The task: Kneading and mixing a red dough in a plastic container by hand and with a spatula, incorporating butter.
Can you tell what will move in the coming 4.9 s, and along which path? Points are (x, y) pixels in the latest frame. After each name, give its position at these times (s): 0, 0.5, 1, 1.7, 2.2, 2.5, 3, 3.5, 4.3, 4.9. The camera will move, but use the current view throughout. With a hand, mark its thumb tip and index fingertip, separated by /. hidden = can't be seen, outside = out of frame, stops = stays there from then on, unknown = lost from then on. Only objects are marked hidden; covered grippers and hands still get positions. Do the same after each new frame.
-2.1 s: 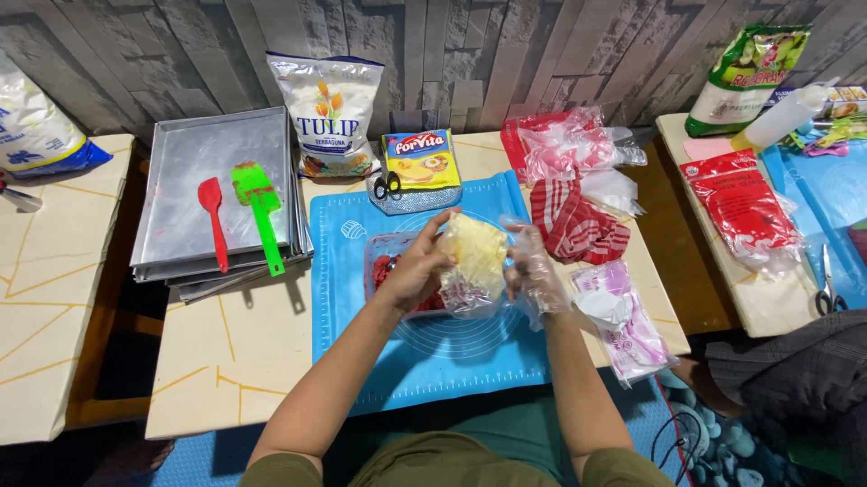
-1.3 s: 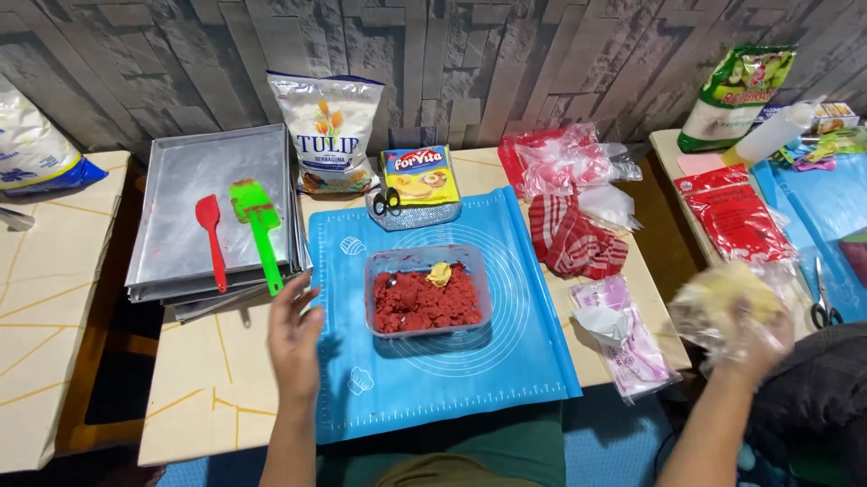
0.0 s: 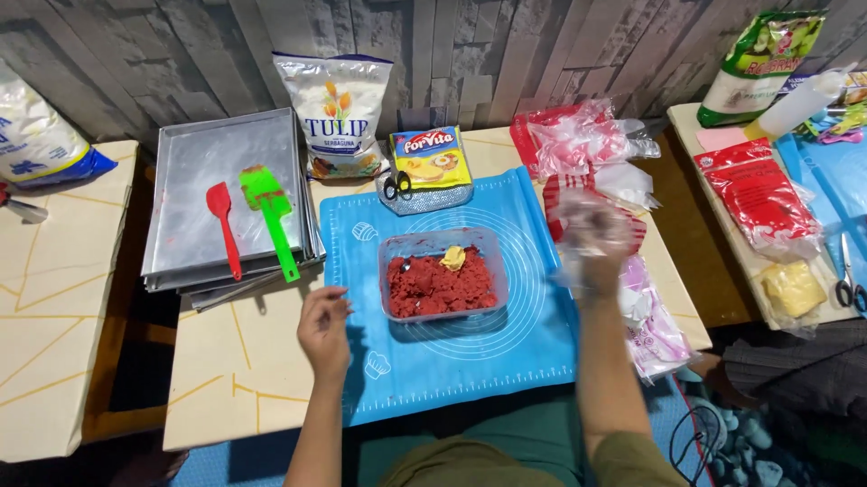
red and white striped cloth: (576, 206) (576, 206) (576, 206) (576, 206) (576, 206) (576, 206) (604, 223) (601, 228) (580, 221) (580, 221)
left hand: (346, 294)/(350, 310) (338, 239)/(331, 234) (350, 240)/(352, 232) (317, 239)/(349, 215) (340, 239)/(337, 222) (431, 270)/(415, 237) (614, 218)/(587, 182) (577, 205)/(576, 206) (568, 244)/(567, 210) (655, 270)/(657, 220)
right hand: (573, 218)/(575, 204) (563, 188)/(528, 165) (581, 192)/(534, 160) (619, 192)/(574, 156) (622, 196)/(580, 158) (741, 264)/(711, 202) (807, 329)/(773, 279) (790, 318)/(739, 282) (808, 359)/(751, 323) (829, 386)/(779, 370)

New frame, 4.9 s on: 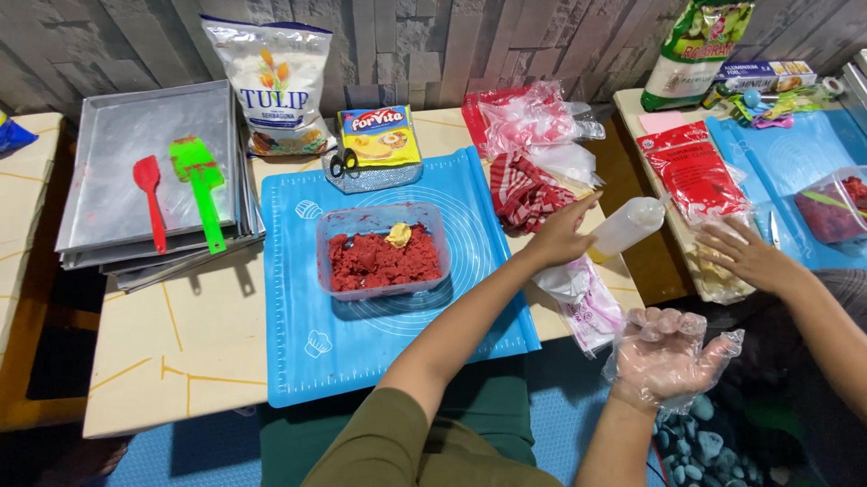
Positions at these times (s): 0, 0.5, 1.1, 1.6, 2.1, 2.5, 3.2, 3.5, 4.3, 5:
translucent squeeze bottle of oil: (626, 227) (633, 203) (349, 155) (303, 209) (308, 224) (305, 225) (293, 248) (300, 253) (290, 222) (296, 243)
left hand: (593, 245)/(596, 197) (652, 228)/(632, 176) (381, 173)/(342, 116) (327, 224)/(312, 168) (324, 233)/(330, 189) (321, 240)/(327, 196) (317, 261)/(325, 218) (305, 275)/(318, 231) (328, 243)/(330, 219) (308, 266)/(319, 242)
right hand: (732, 345)/(690, 331) (734, 335)/(695, 321) (560, 178)/(523, 193) (316, 142)/(343, 149) (332, 185)/(343, 170) (351, 188)/(371, 174) (363, 221)/(353, 197) (366, 226)/(363, 219) (387, 221)/(387, 214) (383, 239)/(381, 230)

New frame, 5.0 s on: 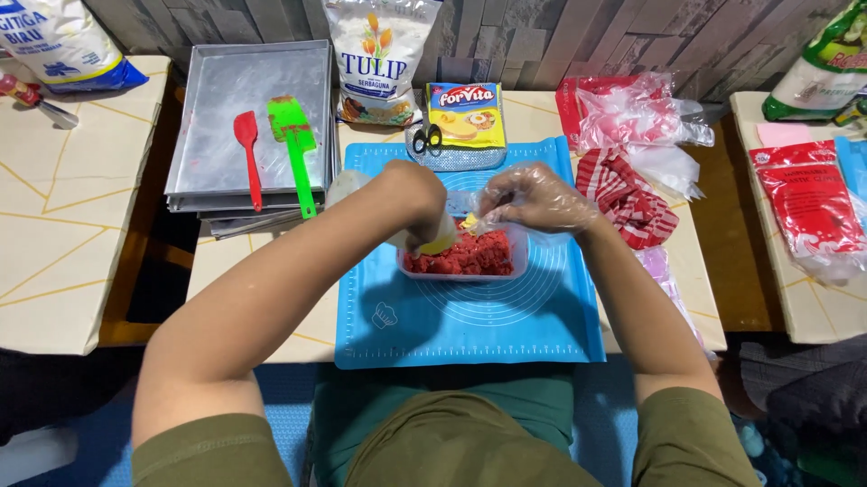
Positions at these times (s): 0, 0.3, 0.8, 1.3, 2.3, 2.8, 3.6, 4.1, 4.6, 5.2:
translucent squeeze bottle of oil: (393, 214) (385, 214) (386, 227) (188, 210) (45, 257) (45, 257) (45, 257) (45, 257) (45, 257) hidden
clear plastic container of red dough: (463, 249) (463, 249) (463, 249) (463, 249) (463, 249) (463, 249) (448, 225) stops
lump of yellow butter: (470, 222) (470, 222) (470, 222) (470, 222) (470, 222) (466, 217) (460, 211) (456, 215) (444, 219) (430, 224)
left hand: (405, 239)/(415, 215) (394, 239)/(394, 211) (406, 246)/(405, 192) (212, 222)/(142, 189) (139, 270)/(101, 284) (397, 136)/(435, 148) (387, 148)/(435, 159) (377, 153)/(425, 156) (383, 160)/(425, 159) (418, 180)/(438, 170)
right hand: (485, 223)/(484, 213) (468, 205)/(470, 197) (504, 155)/(490, 136) (678, 208)/(659, 194) (583, 207)/(573, 203) (468, 215)/(464, 220) (462, 213)/(457, 209) (476, 224)/(450, 202) (430, 231)/(412, 206) (449, 229)/(437, 209)

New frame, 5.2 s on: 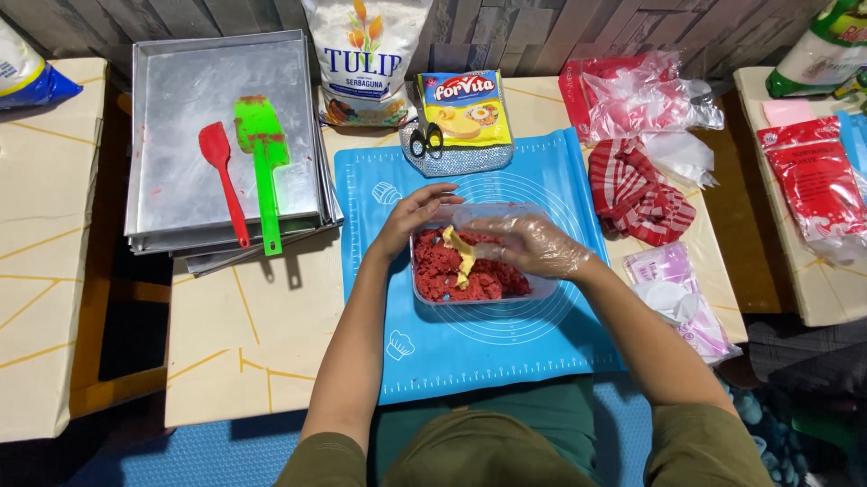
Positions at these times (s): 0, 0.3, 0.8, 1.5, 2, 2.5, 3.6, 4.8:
left hand: (438, 201)/(455, 185) (436, 198)/(455, 185) (400, 179)/(416, 166) (554, 298)/(532, 276) (542, 332)/(551, 341) (532, 328)/(521, 310) (416, 217)/(417, 215) (421, 205)/(439, 188)
right hand: (481, 258)/(464, 233) (474, 251)/(476, 244) (525, 230)/(497, 193) (597, 222)/(547, 179) (597, 237)/(564, 179) (658, 229)/(605, 170) (514, 246)/(491, 241) (483, 268)/(462, 262)

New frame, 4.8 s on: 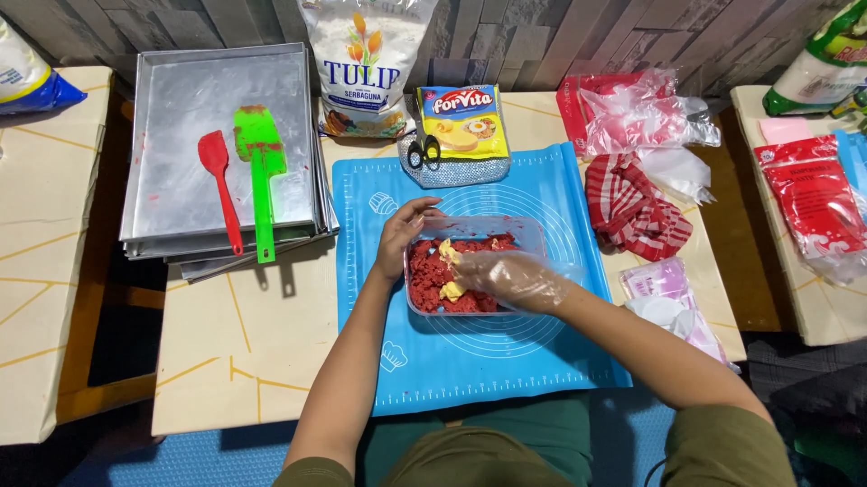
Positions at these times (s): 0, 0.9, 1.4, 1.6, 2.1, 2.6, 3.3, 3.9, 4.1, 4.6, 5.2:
left hand: (418, 214)/(437, 198) (422, 217)/(437, 195) (423, 218)/(437, 192) (422, 217)/(438, 192) (425, 217)/(441, 193) (427, 219)/(443, 194) (430, 226)/(450, 199) (425, 236)/(455, 221) stops
right hand: (479, 278)/(459, 272) (512, 276)/(496, 279) (492, 271)/(494, 280) (476, 266)/(472, 279) (459, 280)/(463, 289) (462, 283)/(455, 283) (497, 266)/(479, 275) (481, 265)/(477, 255) (497, 254)/(478, 250) (492, 256)/(488, 267) (500, 301)/(503, 314)

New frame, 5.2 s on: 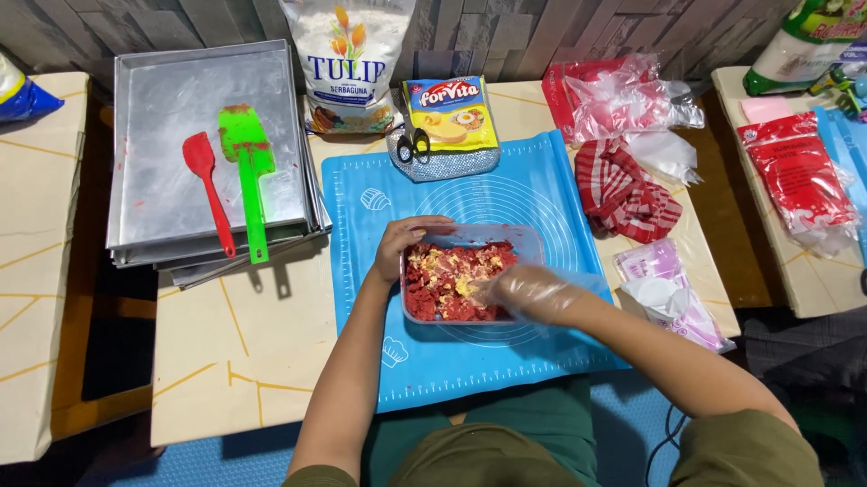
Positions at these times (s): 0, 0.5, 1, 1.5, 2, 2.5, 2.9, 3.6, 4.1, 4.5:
lump of yellow butter: (451, 276) (444, 269) (449, 272) (448, 274) (433, 278) (461, 292) (455, 291) (446, 290) stops
right hand: (495, 299)/(499, 310) (491, 293)/(468, 295) (485, 258)/(496, 266) (491, 269)/(497, 274) (439, 254)/(445, 259) (435, 271)/(423, 269) (435, 292)/(419, 289) (448, 271)/(447, 269) (460, 300)/(436, 249) (455, 275)/(441, 267)

